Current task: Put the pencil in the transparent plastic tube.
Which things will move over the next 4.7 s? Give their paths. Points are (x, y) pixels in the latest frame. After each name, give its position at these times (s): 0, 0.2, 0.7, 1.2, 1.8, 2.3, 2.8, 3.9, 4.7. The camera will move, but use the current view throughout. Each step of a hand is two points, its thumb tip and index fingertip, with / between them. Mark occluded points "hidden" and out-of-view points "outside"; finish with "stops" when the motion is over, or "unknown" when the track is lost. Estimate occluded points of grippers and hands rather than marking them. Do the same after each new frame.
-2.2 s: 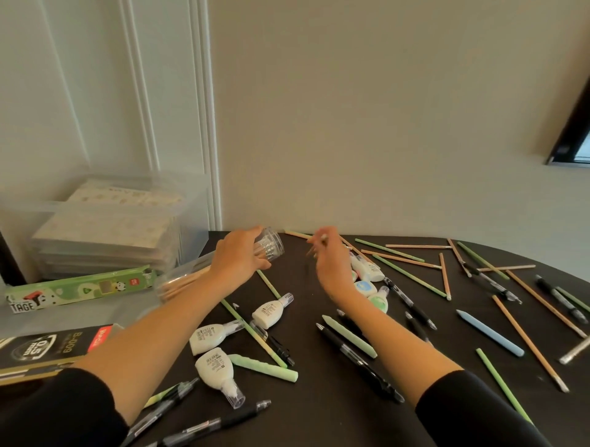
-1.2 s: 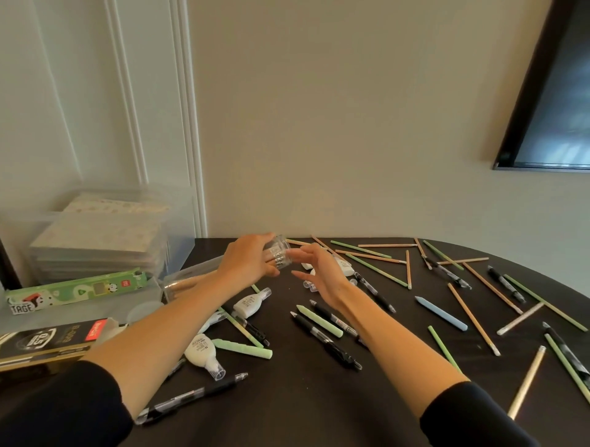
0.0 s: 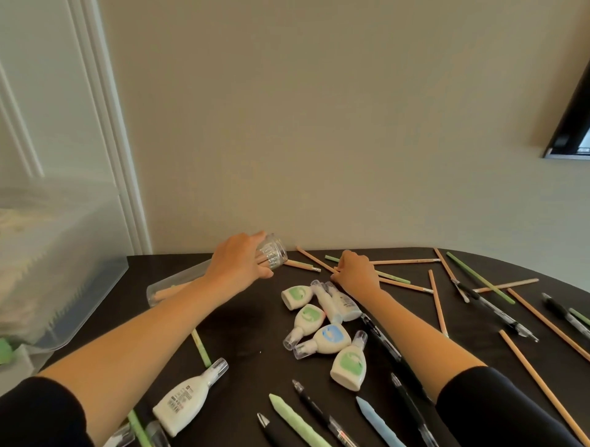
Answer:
transparent plastic tube: (217, 274) (214, 274) (202, 272) (195, 270) (181, 278) (168, 312) (197, 351) (287, 301) (276, 286)
wooden pencil: (318, 262) (313, 265) (306, 254) (282, 259) (299, 231) (309, 316) (288, 332) hidden hidden
wooden pencil: (301, 265) (301, 265) (301, 265) (274, 263) (289, 241) (311, 351) (289, 366) hidden hidden
wooden pencil: (438, 303) (438, 303) (438, 303) (438, 303) (438, 303) (438, 303) (438, 303) (440, 304) (383, 280)
wooden pencil: (398, 284) (398, 284) (398, 284) (398, 284) (398, 284) (398, 284) (398, 284) (398, 284) (383, 285)
left hand: (275, 269)/(265, 226) (272, 269)/(261, 225) (260, 263)/(250, 224) (252, 261)/(243, 219) (252, 260)/(239, 218) (257, 334)/(269, 258) (306, 339)/(284, 276) (356, 291)/(335, 247) (336, 271)/(319, 233)
right hand: (333, 273)/(341, 264) (333, 273)/(341, 269) (318, 261)/(322, 267) (293, 267)/(295, 263) (319, 246)/(314, 260) (333, 293)/(328, 323) (342, 249)/(296, 281) (439, 315)/(445, 316) (407, 292)/(412, 285)

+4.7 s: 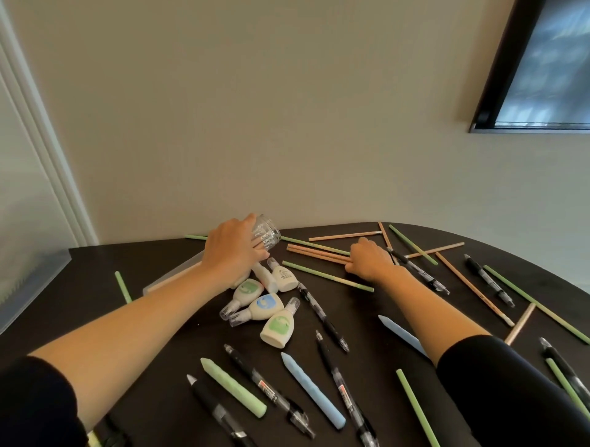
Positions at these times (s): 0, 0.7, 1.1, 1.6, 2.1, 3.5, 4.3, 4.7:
transparent plastic tube: (214, 264) (159, 294) (113, 318) (79, 340) (116, 361) (319, 387) (314, 341) (326, 333)
wooden pencil: (327, 253) (298, 254) (273, 248) (277, 244) (268, 273) hidden hidden hidden
wooden pencil: (323, 257) (296, 273) (274, 276) (270, 263) (259, 298) hidden hidden hidden
wooden pencil: hidden hidden hidden hidden hidden outside (516, 379) (541, 366)
wooden pencil: (442, 319) (442, 319) (442, 319) (442, 319) (442, 319) (442, 319) (447, 309) (479, 333)
wooden pencil: (520, 323) (520, 323) (520, 323) (520, 323) (520, 323) (520, 323) (520, 323) (518, 343)
left hand: (271, 246)/(255, 212) (240, 263)/(212, 210) (213, 280)/(182, 217) (199, 313)/(182, 232) (236, 339)/(219, 250) (424, 382)/(393, 287) (402, 331)/(380, 257) (413, 324)/(391, 254)
right hand: (345, 262)/(352, 256) (330, 278)/(331, 299) (315, 290)/(304, 308) (338, 247)/(322, 248) (308, 283)/(293, 230) (528, 429)/outside (463, 319)/(461, 323) (501, 337)/(509, 338)

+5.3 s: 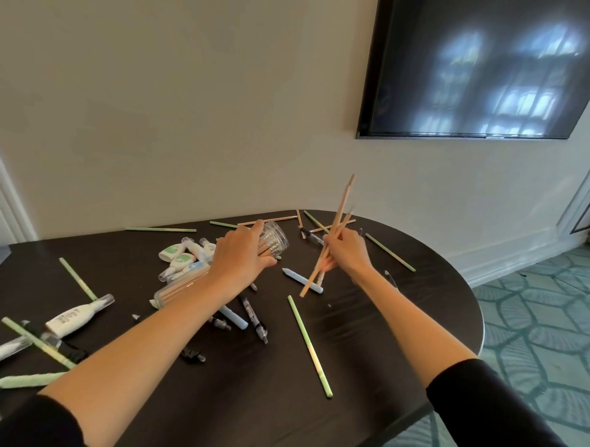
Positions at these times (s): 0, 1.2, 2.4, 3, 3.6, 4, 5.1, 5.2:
transparent plastic tube: (221, 268) (160, 264) (155, 282) (143, 267) (135, 265) (141, 269) (234, 237) (236, 234)
wooden pencil: (336, 230) (237, 236) (229, 202) hidden hidden hidden hidden hidden
wooden pencil: (326, 253) (237, 234) (245, 197) (218, 150) hidden hidden hidden hidden
wooden pencil: (332, 247) (241, 235) (241, 194) (203, 145) (206, 164) (163, 186) hidden hidden
left hand: (278, 252)/(262, 212) (212, 243)/(187, 211) (204, 253)/(194, 218) (178, 232)/(161, 197) (176, 240)/(158, 199) (182, 242)/(173, 205) (279, 231)/(266, 192) (280, 230)/(265, 193)
right hand: (326, 235)/(324, 243) (260, 257)/(253, 263) (249, 191)/(222, 187) (219, 165)/(179, 153) (229, 143)/(210, 146) (166, 172)/(163, 173) (344, 241)/(344, 247) (335, 232)/(337, 235)

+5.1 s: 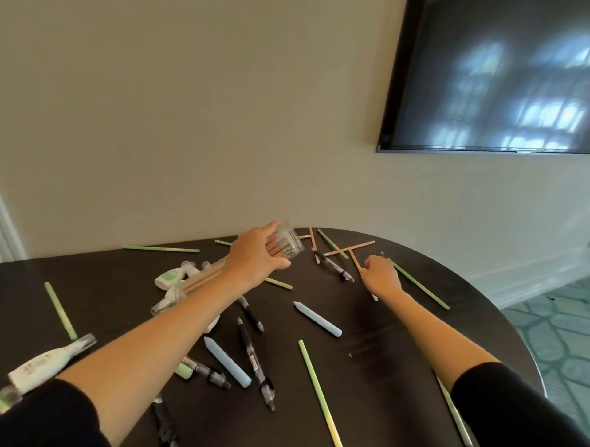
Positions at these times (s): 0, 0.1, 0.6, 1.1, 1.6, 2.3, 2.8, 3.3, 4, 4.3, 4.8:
transparent plastic tube: (240, 267) (241, 263) (228, 248) (220, 252) (199, 252) (196, 247) (214, 251) (187, 268) (114, 306) (100, 314) (138, 294)
wooden pencil: (314, 245) (314, 245) (314, 245) (295, 253) (286, 236) (291, 240) (294, 243) (262, 226) (237, 237) (224, 245) (215, 231)
wooden pencil: (302, 237) (302, 237) (302, 237) (302, 237) (302, 237) (251, 234) (290, 243) (260, 230) (234, 240) (221, 251) (209, 235)
green pencil: (333, 243) (333, 243) (333, 243) (279, 263) (265, 268) stops
left hand: (292, 262)/(278, 215) (292, 259)/(277, 215) (276, 240)/(265, 211) (270, 242)/(257, 216) (236, 223)/(220, 205) (231, 233)/(218, 217) (248, 238)/(234, 217) (231, 242)/(217, 219) (178, 297)/(181, 241) (169, 295)/(169, 238) (198, 276)/(187, 234)
right hand: (365, 269)/(364, 276) (355, 258)/(356, 261) (340, 254)/(341, 252) (309, 264)/(309, 275) (285, 239)/(284, 245) (269, 235)/(269, 233) (304, 253)/(311, 252) (283, 248)/(275, 254) (284, 225)/(264, 221) (264, 250)/(256, 254) (245, 227)/(222, 202)

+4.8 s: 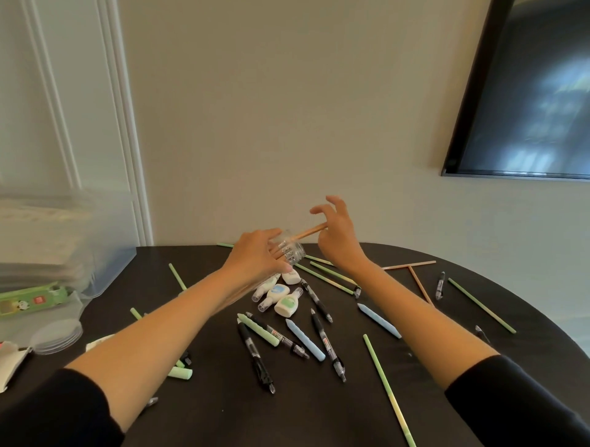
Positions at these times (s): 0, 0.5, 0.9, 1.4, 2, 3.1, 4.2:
transparent plastic tube: (251, 275) (266, 276) (279, 266) (298, 247) (298, 244) (243, 246) (216, 260)
wooden pencil: (421, 288) (421, 288) (421, 288) (413, 281) (403, 274) (339, 261) (286, 246)
wooden pencil: (408, 265) (408, 265) (408, 265) (408, 265) (408, 265) (342, 260) (285, 249)
left hand: (294, 267)/(285, 235) (310, 263)/(296, 227) (317, 263)/(307, 239) (340, 248)/(329, 231) (336, 244)/(328, 227) (279, 248)/(265, 208) (244, 268)/(248, 227)
right hand: (329, 233)/(312, 212) (331, 233)/(326, 205) (334, 229)/(321, 219) (407, 266)/(407, 266) (402, 263)/(405, 265) (333, 271)/(334, 275) (301, 259)/(308, 275)

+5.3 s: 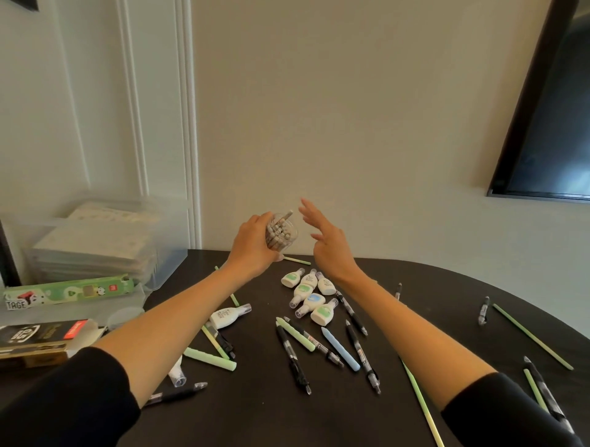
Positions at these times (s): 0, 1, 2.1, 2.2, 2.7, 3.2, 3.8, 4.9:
transparent plastic tube: (267, 243) (250, 251) (231, 288) (234, 289) (264, 288) (289, 286) (292, 278) (298, 275)
round clear plastic lid: (125, 318) (125, 318) hidden hidden (197, 280) (223, 281) (227, 274) (227, 270)
left hand: (285, 254)/(275, 213) (277, 248)/(260, 208) (150, 320)/(148, 304) (149, 318)/(146, 312) (209, 256)/(210, 269) (240, 262)/(243, 270) (242, 251)/(244, 262) (240, 249)/(239, 261)
right hand: (324, 249)/(300, 205) (304, 248)/(291, 208) (215, 305)/(220, 273) (218, 305)/(221, 272) (248, 297)/(247, 265) (274, 296)/(269, 263) (279, 288)/(271, 253) (286, 283)/(280, 251)

